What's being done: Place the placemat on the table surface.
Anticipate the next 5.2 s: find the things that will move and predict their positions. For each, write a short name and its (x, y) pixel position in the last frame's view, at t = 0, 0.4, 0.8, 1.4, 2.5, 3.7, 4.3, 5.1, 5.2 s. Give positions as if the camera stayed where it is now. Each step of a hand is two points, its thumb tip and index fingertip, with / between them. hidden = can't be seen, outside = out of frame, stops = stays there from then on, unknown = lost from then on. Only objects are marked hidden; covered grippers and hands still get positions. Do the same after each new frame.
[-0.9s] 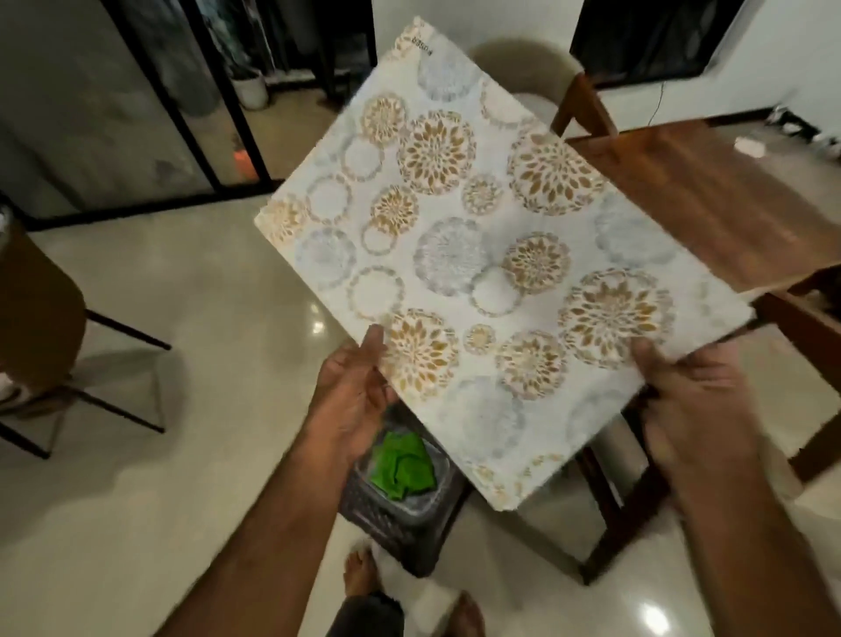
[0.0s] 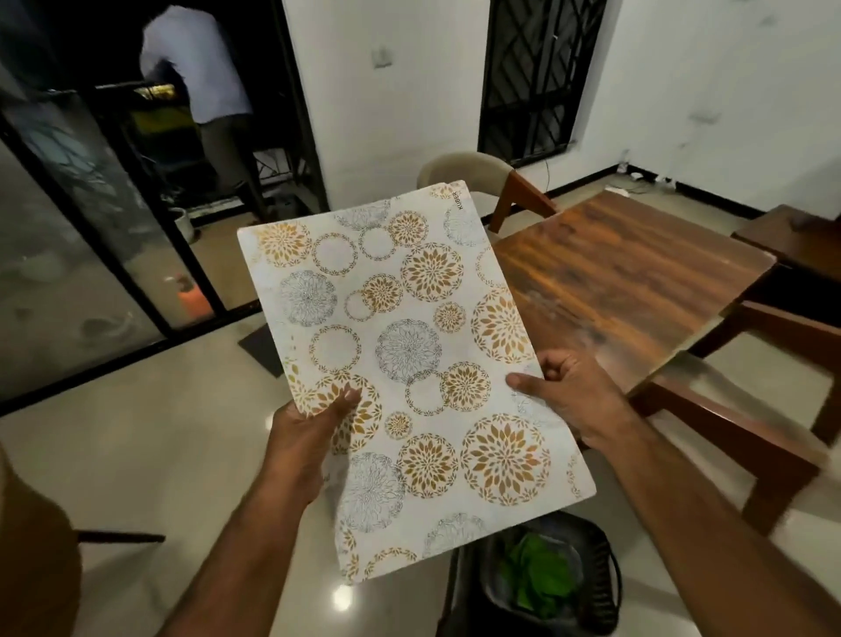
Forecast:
white placemat with gold and grey floral circles: (413, 368) (454, 327) (499, 272) (545, 225) (584, 272) (576, 267) (657, 300) (641, 306) (642, 306)
left hand: (357, 398)/(351, 386) (373, 332)/(386, 339) (436, 259)/(441, 264) (493, 203)/(495, 212) (548, 247)/(549, 254) (560, 255)/(543, 257) (621, 278)/(618, 276) (606, 284)/(603, 280) (607, 283)/(604, 279)
right hand: (510, 382)/(514, 374) (513, 349)/(524, 353) (543, 297)/(545, 304) (568, 248)/(570, 256) (609, 294)/(606, 296) (596, 286)/(598, 287) (699, 317)/(702, 322) (683, 330)/(686, 333) (684, 330)/(687, 333)

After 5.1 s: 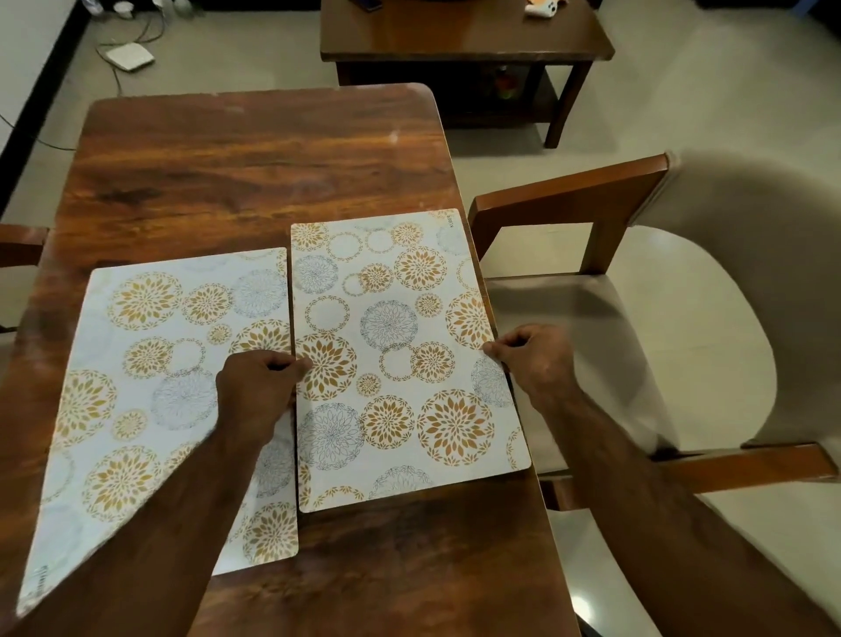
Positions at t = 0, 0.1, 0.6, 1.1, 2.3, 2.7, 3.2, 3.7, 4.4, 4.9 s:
white placemat with gold and grey floral circles: (177, 405) (177, 405) (177, 405) (177, 405) (132, 417) (39, 408) (46, 398) (62, 393) (58, 391) (66, 391)
left hand: (310, 360)/(299, 364) (311, 360)/(300, 363) (317, 358)/(304, 366) (318, 356)/(305, 367) (58, 442)/(67, 464) outside outside outside outside outside
right hand: (486, 347)/(497, 351) (488, 346)/(498, 351) (489, 347)/(502, 353) (490, 347)/(503, 354) (219, 474)/(242, 463) (178, 422)/(229, 417) (179, 411)/(202, 424) (195, 403)/(220, 403) (193, 404)/(216, 406) (191, 401)/(222, 410)

